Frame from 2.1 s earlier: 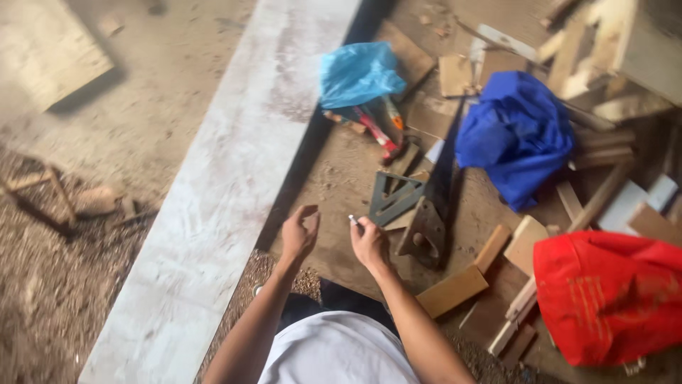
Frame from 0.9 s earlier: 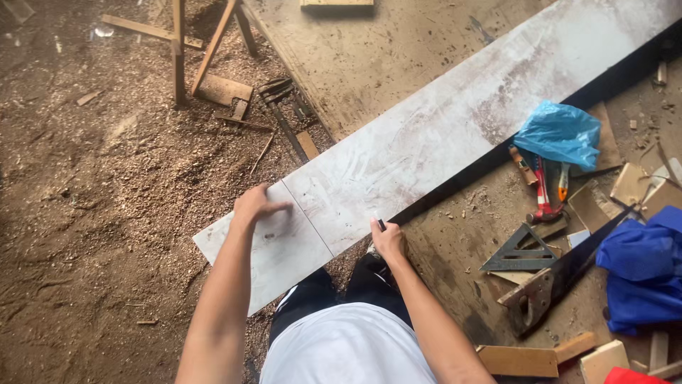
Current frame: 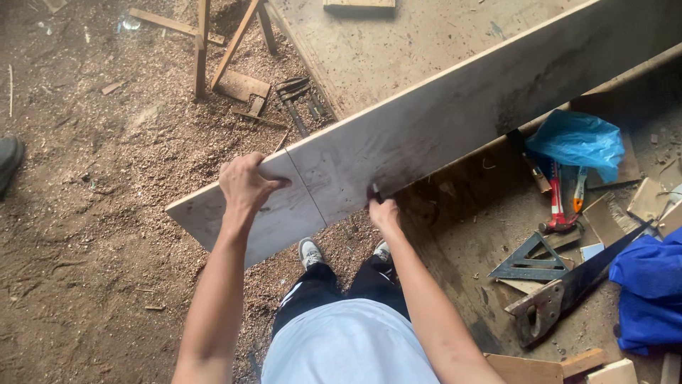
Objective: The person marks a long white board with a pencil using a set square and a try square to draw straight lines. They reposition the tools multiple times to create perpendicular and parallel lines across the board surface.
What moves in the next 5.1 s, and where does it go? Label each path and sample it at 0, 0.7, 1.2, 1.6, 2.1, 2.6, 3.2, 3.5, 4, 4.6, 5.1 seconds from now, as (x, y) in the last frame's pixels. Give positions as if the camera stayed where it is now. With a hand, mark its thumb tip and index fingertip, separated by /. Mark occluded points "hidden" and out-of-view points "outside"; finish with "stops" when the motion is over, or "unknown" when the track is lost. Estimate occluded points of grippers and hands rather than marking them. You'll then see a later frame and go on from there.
long white board: (432, 126) (425, 108) (431, 130) (433, 141) (428, 145) (432, 158) (434, 155) (433, 148) (427, 148) (403, 128) (404, 148)
black and white marker pen: (376, 194) (403, 166) (401, 181) (401, 201) (398, 200) (401, 217) (410, 209) (425, 195) (384, 187) (311, 130) (311, 159)
left hand: (290, 186)/(266, 166) (273, 173)/(275, 181) (283, 202)/(284, 207) (275, 218)/(244, 206) (239, 211)/(208, 217) (228, 227)/(223, 242) (277, 242)/(269, 215) (266, 246)/(265, 219) (271, 229)/(269, 219) (251, 181)/(240, 181) (263, 182)/(243, 188)
right hand: (369, 193)/(380, 204) (388, 156)/(388, 158) (385, 174)/(402, 186) (386, 196)/(389, 209) (384, 196)/(387, 211) (387, 211)/(389, 223) (391, 199)/(406, 215) (411, 181)/(425, 197) (369, 170)/(385, 165) (312, 118)/(314, 124) (308, 145)/(312, 147)

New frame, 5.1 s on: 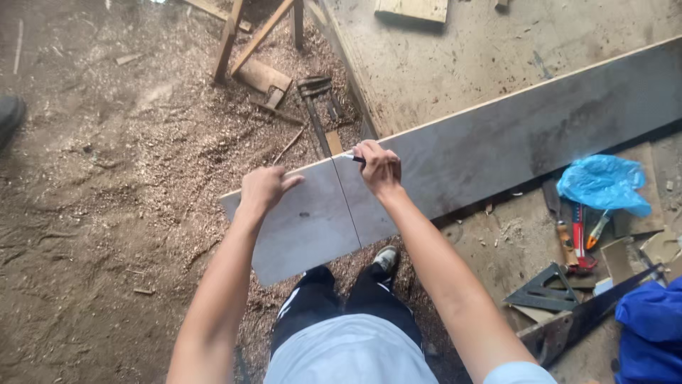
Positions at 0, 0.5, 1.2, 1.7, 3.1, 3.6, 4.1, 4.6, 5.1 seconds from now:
long white board: (453, 160) (459, 157) (458, 153) (444, 149) stops
black and white marker pen: (357, 159) (372, 173) (384, 178) (411, 197) (491, 261) (491, 281) (506, 276) (489, 284) (489, 284)
hand saw with wooden handle: (586, 311) (586, 311) (586, 311) (586, 311) (586, 311) (586, 311) (586, 311) (601, 337) (608, 325)
left hand: (303, 177)/(280, 179) (307, 165)/(287, 171) (344, 209)/(330, 182) (364, 196)/(356, 180) (487, 262)/(483, 254) (504, 275)/(494, 270) (500, 273)/(499, 267) (477, 260)/(476, 251) (455, 252)/(456, 242)
right hand: (357, 144)/(359, 147) (381, 172)/(375, 152) (390, 177)/(392, 171) (412, 198)/(414, 202) (522, 268)/(510, 263) (517, 292)/(506, 287) (532, 310)/(538, 310) (498, 333)/(530, 347) (561, 340)/(554, 340)

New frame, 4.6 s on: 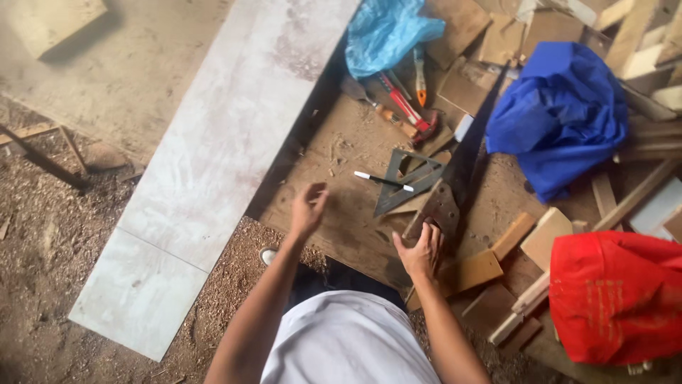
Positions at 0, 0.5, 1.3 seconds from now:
hand saw with wooden handle: (460, 171) (422, 177) (116, 296)
left hand: (329, 195)/(327, 186) (290, 215)/(287, 205) (116, 333)/(112, 331)
right hand: (396, 234)/(425, 223) (403, 221)/(405, 221) (172, 328)/(191, 324)

